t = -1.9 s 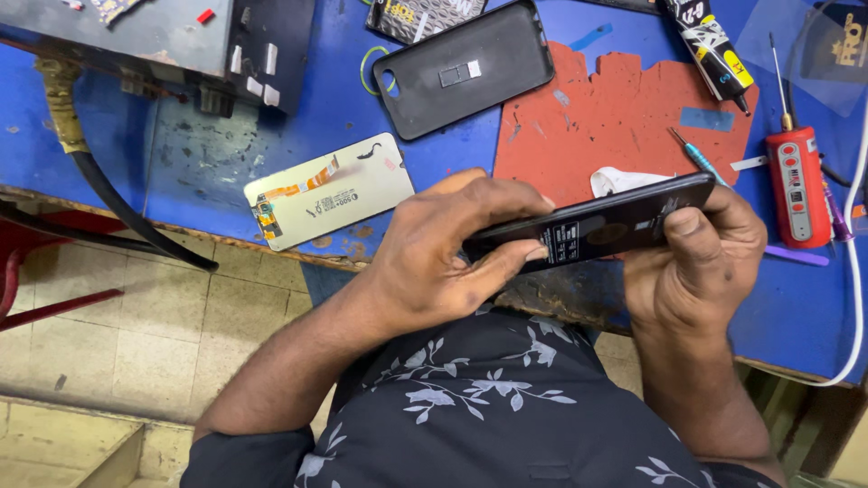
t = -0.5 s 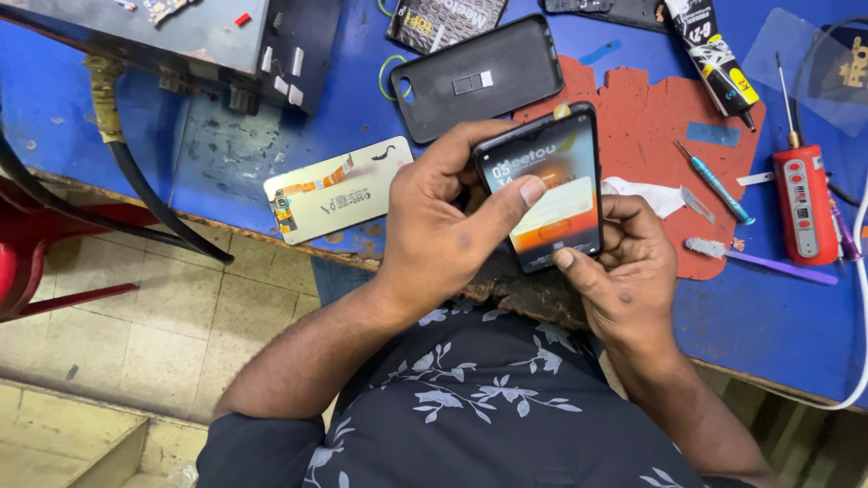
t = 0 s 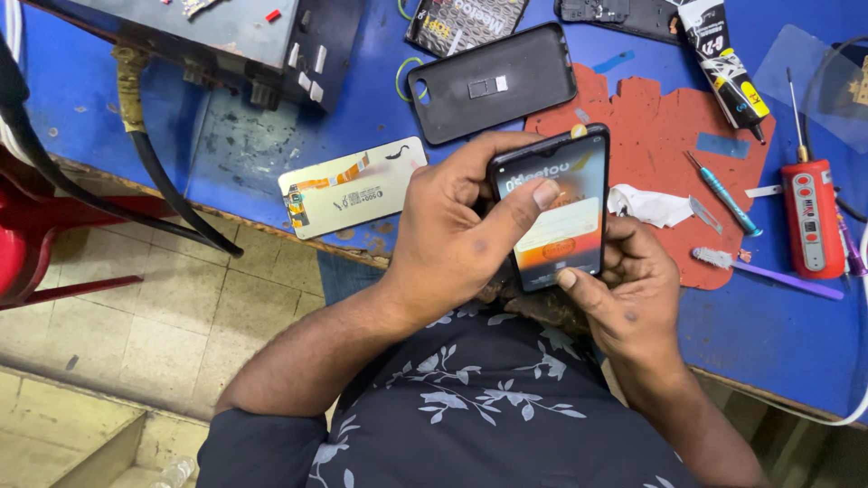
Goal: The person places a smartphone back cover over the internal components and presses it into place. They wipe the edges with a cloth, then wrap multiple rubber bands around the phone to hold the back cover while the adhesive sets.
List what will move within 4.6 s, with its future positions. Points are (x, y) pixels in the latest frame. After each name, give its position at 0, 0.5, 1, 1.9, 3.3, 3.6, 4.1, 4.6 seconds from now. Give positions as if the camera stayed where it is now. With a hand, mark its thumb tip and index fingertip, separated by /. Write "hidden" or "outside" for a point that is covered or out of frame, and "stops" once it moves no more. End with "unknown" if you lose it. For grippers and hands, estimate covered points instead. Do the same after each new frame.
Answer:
black smartphone: (553, 210) (554, 214) (572, 236) (749, 166) (495, 219) (579, 222) stops
small SIM card tray: (488, 85) (488, 85) (488, 85) (488, 85) (541, 89) (598, 192) (582, 215) (580, 212)
left hand: (548, 189)/(552, 154) (546, 192)/(554, 158) (569, 230)/(573, 196) (574, 180)/(621, 134) (477, 243)/(472, 231) (537, 249)/(534, 244) (544, 241)/(542, 238) (550, 240)/(549, 239)
right hand: (564, 272)/(583, 227) (564, 277)/(577, 237) (567, 279)/(580, 243) (715, 226)/(740, 205) (553, 105)/(540, 72) (605, 204)/(641, 170) (594, 209)/(600, 205) (592, 204)/(594, 202)

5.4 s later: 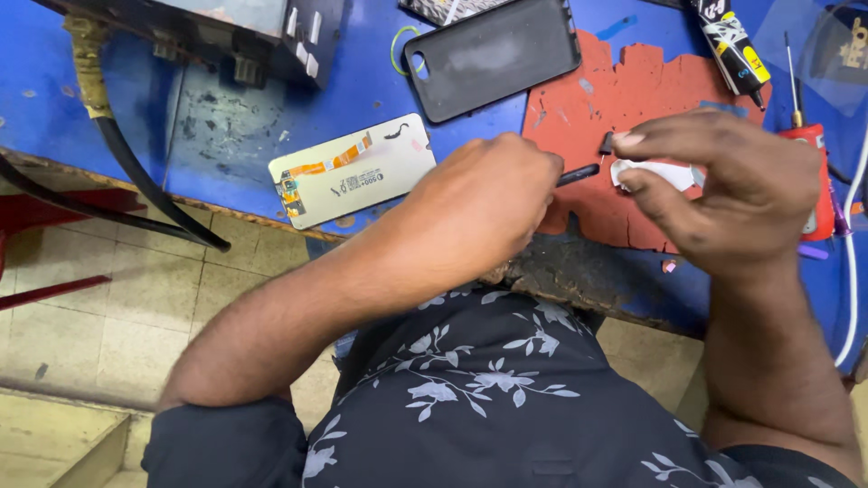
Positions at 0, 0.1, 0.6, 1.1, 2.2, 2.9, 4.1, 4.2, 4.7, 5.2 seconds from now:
black smartphone: (575, 175) (559, 174) (504, 191) (418, 231) (375, 230) (451, 244) (342, 150) (385, 156) (482, 198) (446, 146)
green rubber band: (403, 50) (403, 50) (403, 50) (403, 50) hidden (539, 171) (507, 215) (519, 194) (540, 174) (546, 164)
left hand: (537, 204)/(535, 199) (543, 197)/(528, 194) (508, 180)/(512, 133) (426, 196)/(446, 157) (362, 188)/(388, 142) (469, 238)/(486, 170) (217, 69)/(254, 65) (253, 48)/(289, 48) (427, 114)/(431, 94) (401, 73)/(412, 30)
right hand: (614, 161)/(629, 137) (631, 154)/(644, 124) (528, 200)/(535, 181) (477, 202)/(468, 189) (420, 88)/(429, 64) (539, 199)/(549, 144) (608, 314)/(600, 330) (677, 303)/(641, 332) (577, 257)/(553, 204) (655, 263)/(648, 293)

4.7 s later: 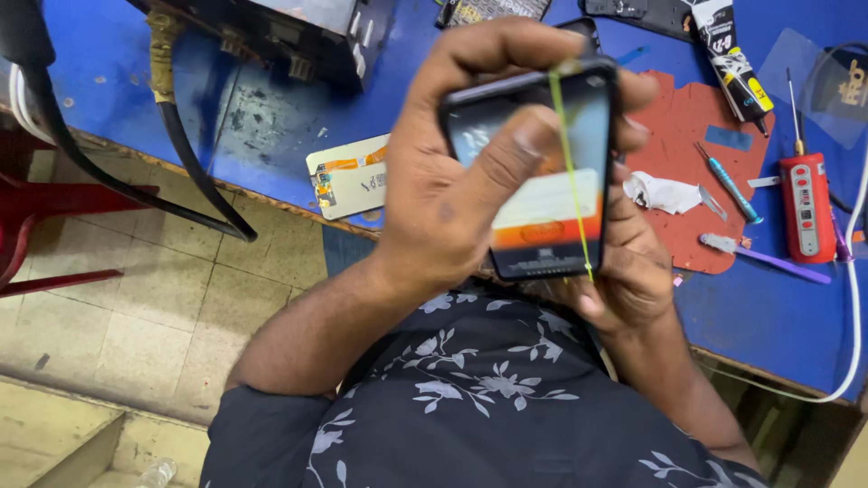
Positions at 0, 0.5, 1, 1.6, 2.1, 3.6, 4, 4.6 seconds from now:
black smartphone: (540, 176) (507, 131) (557, 190) (574, 226) (602, 242) (424, 180) (417, 184) (521, 236)
green rubber band: (571, 176) (571, 172) (579, 206) (619, 223) (633, 237) (406, 173) (396, 181) (516, 213)
left hand: (502, 96)/(498, 85) (479, 63)/(486, 30) (580, 186)/(591, 127) (578, 239)/(616, 188) (574, 257)/(669, 171) (438, 169)/(462, 149) (431, 172)/(444, 120) (535, 243)/(533, 225)
right hand: (602, 257)/(579, 208) (673, 269)/(666, 298) (580, 273)/(567, 206) (609, 244)/(598, 203) (608, 256)/(612, 230) unknown

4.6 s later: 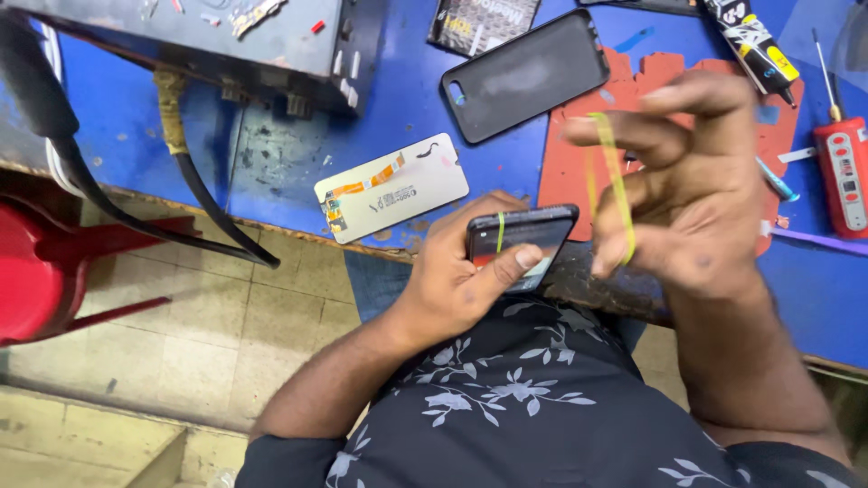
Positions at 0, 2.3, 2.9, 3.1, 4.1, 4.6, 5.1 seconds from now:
black smartphone: (518, 247) (463, 250) (429, 243) (428, 246) (455, 213) (496, 237) (542, 255)
green rubber band: (500, 232) (450, 250) (414, 244) (410, 248) (442, 234) (484, 217) (541, 240)
green rubber band: (612, 187) (481, 247) (447, 239) (446, 241) (449, 211) (484, 232) (466, 229)
green rubber band: hidden hidden hidden hidden (546, 237) (570, 237) (506, 253)
left hand: (532, 254)/(530, 234) (483, 246)/(476, 180) (442, 232)/(438, 173) (438, 227)/(448, 173) (430, 219)/(422, 156) (440, 235)/(440, 173) (503, 272)/(519, 238)

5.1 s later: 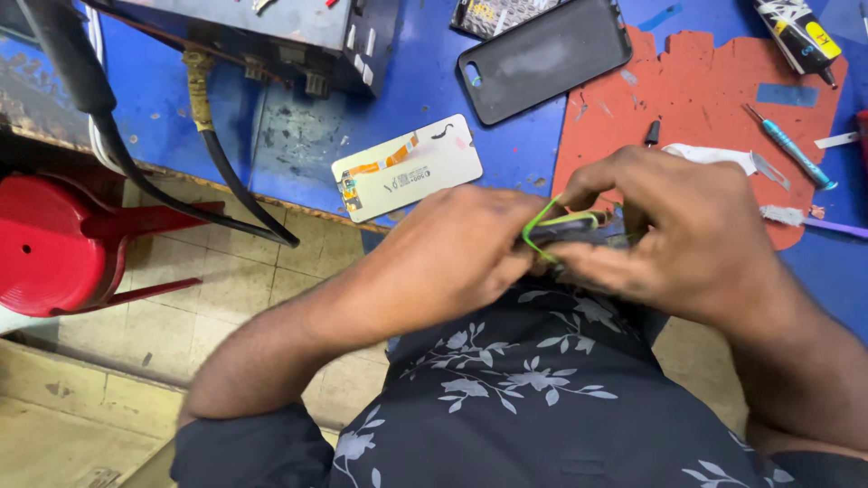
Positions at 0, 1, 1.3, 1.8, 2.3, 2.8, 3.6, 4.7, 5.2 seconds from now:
black smartphone: (576, 233) (487, 195) (490, 194) (497, 197) (567, 179) (499, 197) (504, 195) (579, 199) (533, 197)
green rubber band: (576, 217) (510, 196) (511, 190) (516, 189) (586, 163) (520, 194) (527, 186) (614, 177) (555, 195)
green rubber band: (498, 200) (465, 194) (469, 192) (470, 207) (472, 198) (474, 189) (478, 207) hidden (506, 193)
green rubber band: (537, 230) (601, 200) (609, 191) (638, 165) (540, 198) (556, 206) (578, 191) (569, 201) (564, 200)
left hand: (534, 248)/(553, 214) (514, 191)/(531, 157) (524, 192)/(530, 153) (543, 206)/(539, 162) (538, 204)/(546, 102) (532, 217)/(507, 117) (552, 209)/(504, 141) (546, 238)/(574, 182) (546, 221)/(574, 205)
right hand: (567, 248)/(584, 204) (838, 230)/(837, 259) (825, 162)/(792, 230) (802, 121)/(755, 154) (543, 289)/(546, 254) (651, 222)/(675, 209) (735, 131)/(709, 196) (577, 222)/(618, 157) (646, 213)/(669, 217)

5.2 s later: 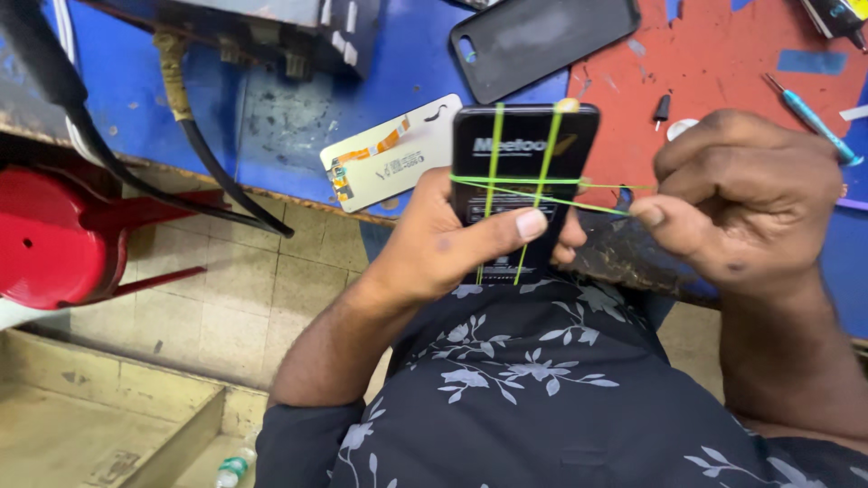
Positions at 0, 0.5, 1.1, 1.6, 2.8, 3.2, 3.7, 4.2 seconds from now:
black smartphone: (518, 192) (497, 186) (544, 280) (580, 223) (511, 201) (514, 203) (510, 202) (522, 202)
green rubber band: (541, 190) (522, 184) (567, 269) hidden (531, 205) (532, 208) (530, 203) (542, 205)
green rubber band: (490, 190) (473, 185) (508, 295) hidden (488, 199) (490, 200) (487, 200) (496, 201)
green rubber band: (556, 191) (545, 186) (592, 215) (548, 215) (518, 180) (520, 185) (515, 182) (525, 187)
left hand: (532, 218)/(563, 199) (525, 210)/(557, 178) (576, 262)/(585, 206) (521, 214)/(538, 150) (439, 138)/(562, 185) (443, 147)/(563, 187) (440, 151)/(559, 187) (453, 160)/(565, 184)
right hand: (642, 204)/(669, 207) (665, 198)/(694, 213) (661, 230)/(635, 178) (553, 252)/(558, 191) (601, 186)/(598, 185) (607, 194)/(595, 195) (605, 184)/(597, 179) (600, 184)/(608, 174)

